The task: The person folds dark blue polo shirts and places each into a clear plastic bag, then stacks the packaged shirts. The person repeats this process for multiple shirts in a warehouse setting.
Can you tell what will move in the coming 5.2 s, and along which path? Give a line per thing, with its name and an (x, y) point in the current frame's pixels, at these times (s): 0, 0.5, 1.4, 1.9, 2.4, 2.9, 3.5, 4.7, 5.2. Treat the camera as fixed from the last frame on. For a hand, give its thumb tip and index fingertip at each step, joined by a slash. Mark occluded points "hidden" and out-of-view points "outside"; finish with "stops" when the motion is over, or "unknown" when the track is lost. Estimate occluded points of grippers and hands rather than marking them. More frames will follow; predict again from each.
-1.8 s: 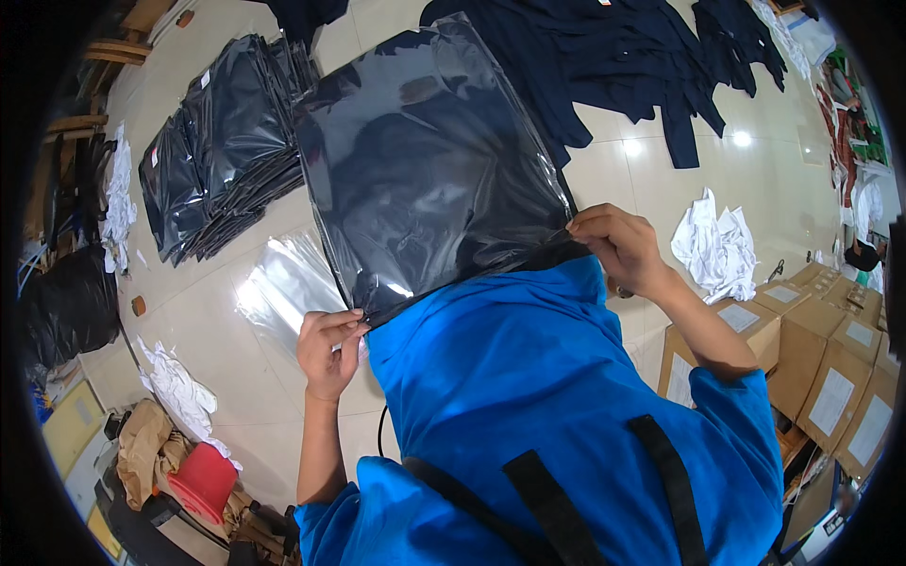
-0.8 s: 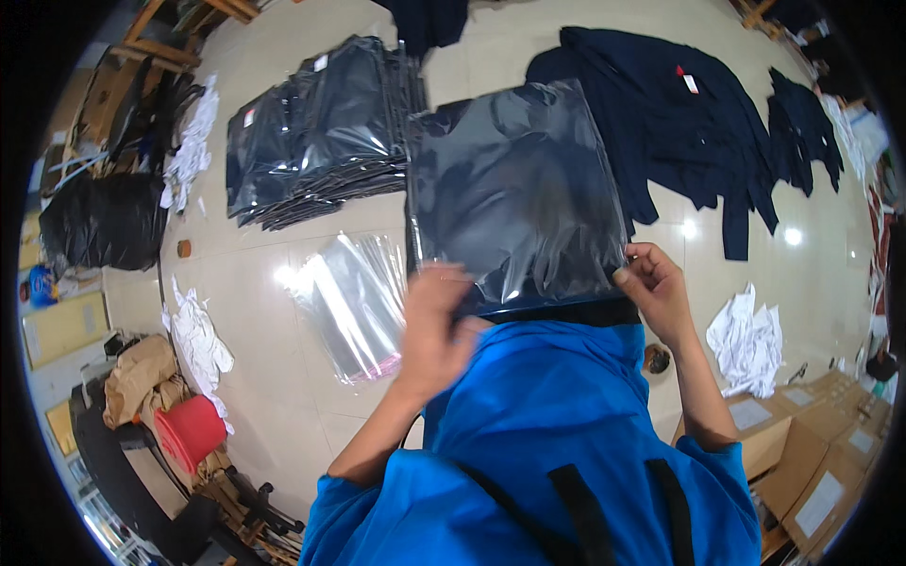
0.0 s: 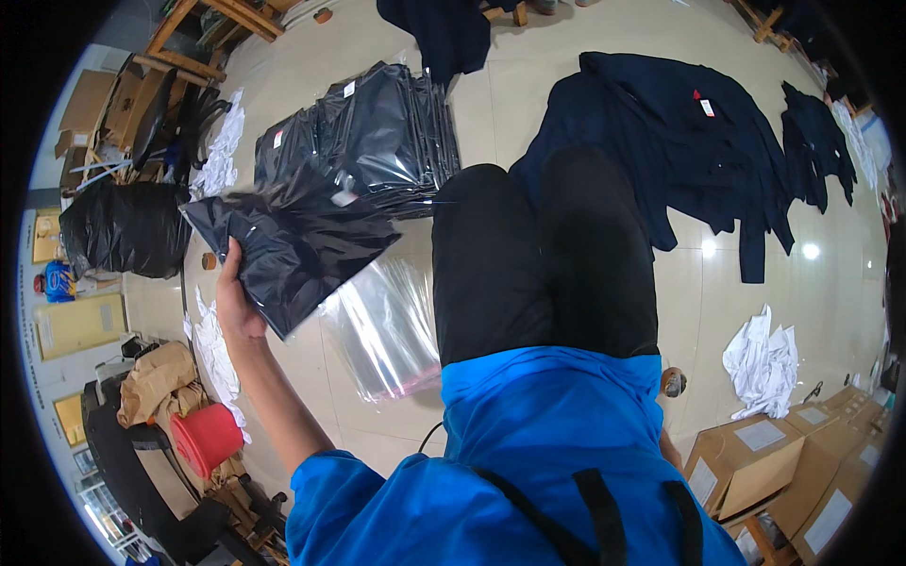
dark blue shirt in clear plastic bag: (294, 243) (232, 169) (282, 165) stops
dark blue long-sleeved polo shirt: (687, 130) (687, 130) (687, 130) (687, 130) (727, 110) (662, 108) outside (612, 231) (538, 267)
left hand: (234, 239)/(259, 229) (194, 213)/(204, 194) (275, 217)/(278, 227) (415, 300)/(411, 283) (531, 191)/(478, 125) outside unknown
right hand: (640, 420)/(643, 422) (638, 425)/(640, 417) (654, 359)/(665, 362) (652, 102)/(643, 113) (605, 45)/(621, 57) (644, 195)/(739, 187) (613, 132)/(677, 115) outside/(525, 550) (671, 138)/(675, 142)

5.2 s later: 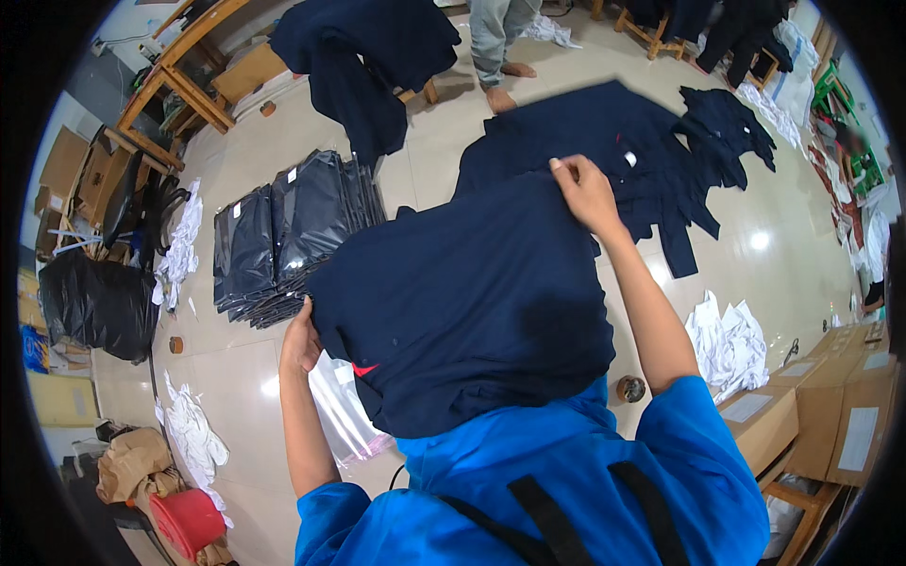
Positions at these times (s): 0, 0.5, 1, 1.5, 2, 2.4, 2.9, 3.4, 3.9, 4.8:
dark blue long-sleeved polo shirt: (467, 304) (470, 296) (469, 280) (469, 165) outside (544, 12) (459, 61) (499, 292) (495, 304) (467, 283)
left hand: (307, 296)/(327, 297) (309, 284)/(325, 281) (297, 273)/(313, 272) (203, 86)/(223, 94) unknown
right hand: (555, 163)/(564, 168) (546, 147)/(538, 163) (559, 114)/(565, 120) outside/(713, 5) unknown

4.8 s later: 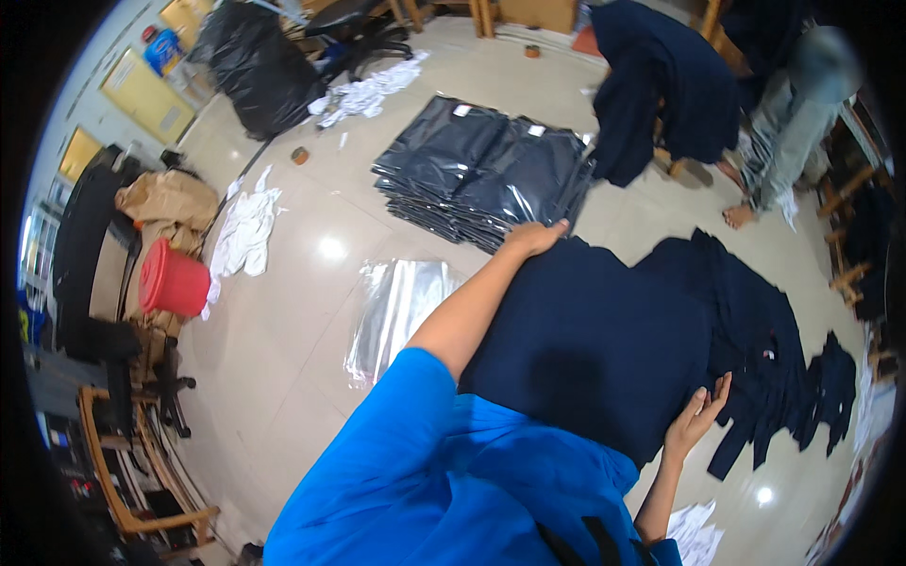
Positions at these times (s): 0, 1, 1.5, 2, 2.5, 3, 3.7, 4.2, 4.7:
dark blue long-sleeved polo shirt: (587, 340) (598, 338) (584, 334) (615, 338) (620, 337) (616, 354) (611, 356) (616, 371) (617, 374)
left hand: (565, 223)/(539, 234) (601, 221)/(587, 217) (599, 226)/(609, 182) (622, 176)/(620, 171) (615, 135)/(620, 150) (530, 155)/(546, 136) (510, 360)/(524, 316) (498, 357)/(537, 348) (473, 355)/(522, 338)
right hand: (706, 390)/(728, 374) (649, 338)/(655, 320) (652, 226)/(626, 221) (614, 222)/(608, 191) (641, 190)/(613, 181) (634, 186)/(617, 156) (552, 427)/(526, 409) (732, 431)/(717, 408) (703, 407)/(695, 408)

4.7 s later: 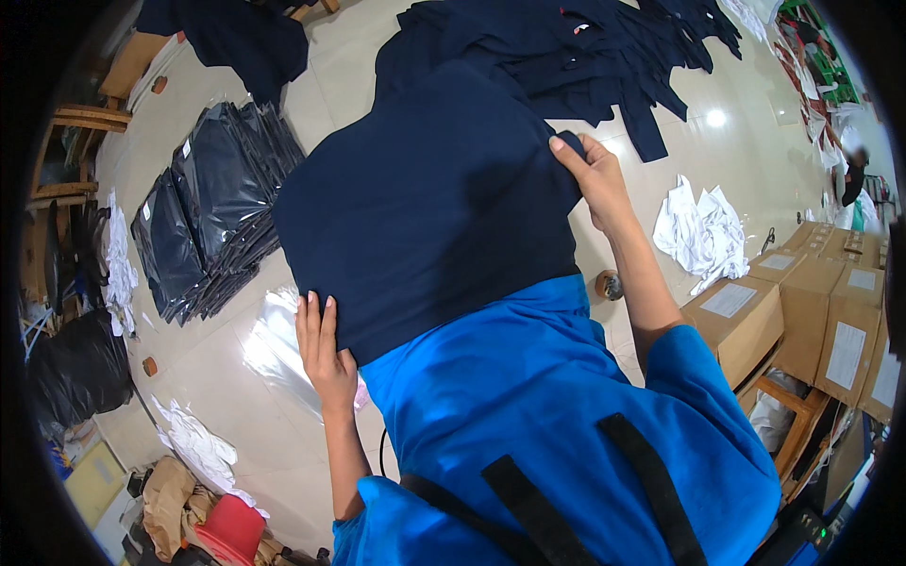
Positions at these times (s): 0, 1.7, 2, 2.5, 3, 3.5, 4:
dark blue long-sleeved polo shirt: (432, 219) (430, 220) (422, 212) (411, 203) (424, 197) (449, 213) (434, 227)
left hand: (331, 348)/(332, 298) (287, 271)/(271, 244) (252, 205)/(268, 198) (247, 160)/(272, 173) (234, 184)/(251, 190) (232, 319)/(240, 302) (277, 252)/(292, 256)
right hand: (554, 143)/(551, 148) (522, 150)/(525, 119) (477, 93)/(487, 74) (435, 56)/(440, 61) (512, 44)/(521, 37) (577, 160)/(581, 148) (564, 164)/(562, 149)

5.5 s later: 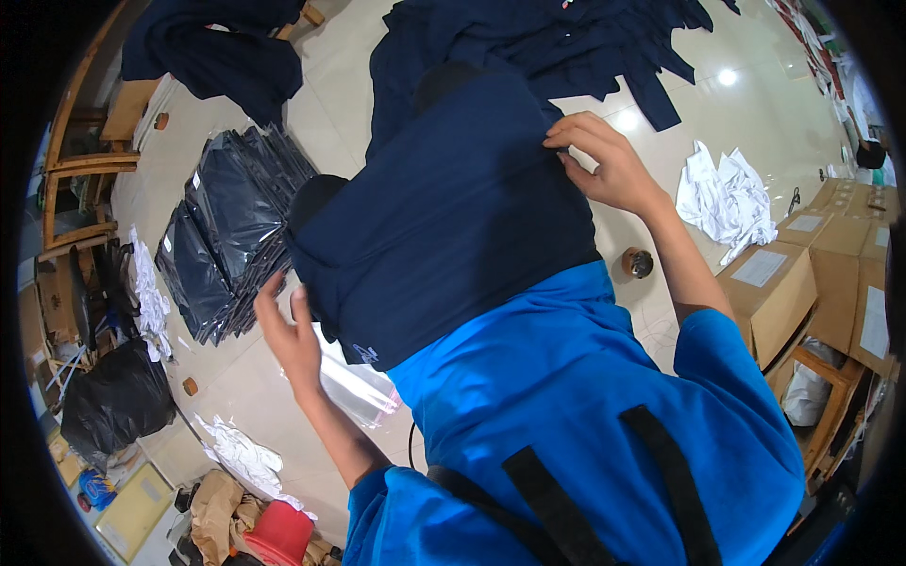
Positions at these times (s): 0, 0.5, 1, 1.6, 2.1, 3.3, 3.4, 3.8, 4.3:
dark blue long-sleeved polo shirt: (446, 226) (453, 218) (449, 222) (432, 243) (399, 260) (425, 230) (417, 237) stops
left hand: (304, 289)/(286, 275) (362, 263)/(368, 208) (303, 267)/(287, 251) (283, 272)/(296, 268) (200, 299)/(205, 267) (352, 364)/(352, 362) (337, 343)/(339, 343) (297, 234)/(308, 246) (269, 230)/(292, 236)
right hand: (565, 153)/(554, 141) (498, 74)/(497, 76) (504, 65)/(504, 67) (285, 239)/(297, 207) (220, 235)/(241, 245) (401, 320)/(392, 274) (380, 270)/(377, 223) (311, 172)/(318, 140) (286, 194)/(288, 165)

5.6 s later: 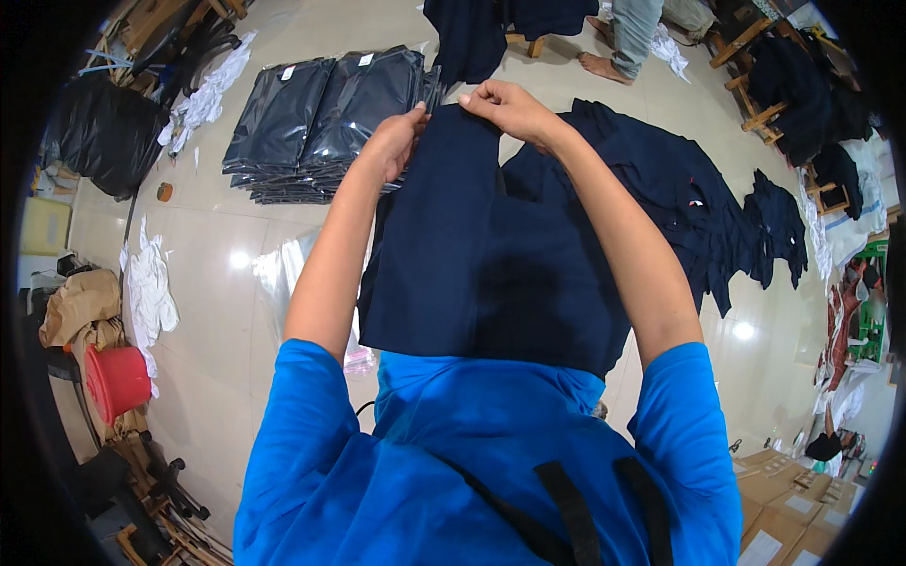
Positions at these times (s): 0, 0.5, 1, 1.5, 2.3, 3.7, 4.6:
dark blue long-sleeved polo shirt: (488, 269) (488, 269) (495, 276) (492, 275) (519, 271) (530, 277) (496, 274)
left hand: (424, 102)/(436, 121) (435, 106)/(426, 112) (369, 203)/(375, 229) (319, 181)/(336, 180) (438, 195)/(440, 188) (556, 186)/(552, 180) (399, 170)/(398, 175)
right hand: (456, 111)/(468, 111) (469, 122)/(471, 98) (518, 188)/(525, 189) (531, 205)/(555, 208) (601, 287)/(615, 271) (644, 221)/(645, 221) (450, 176)/(477, 158)

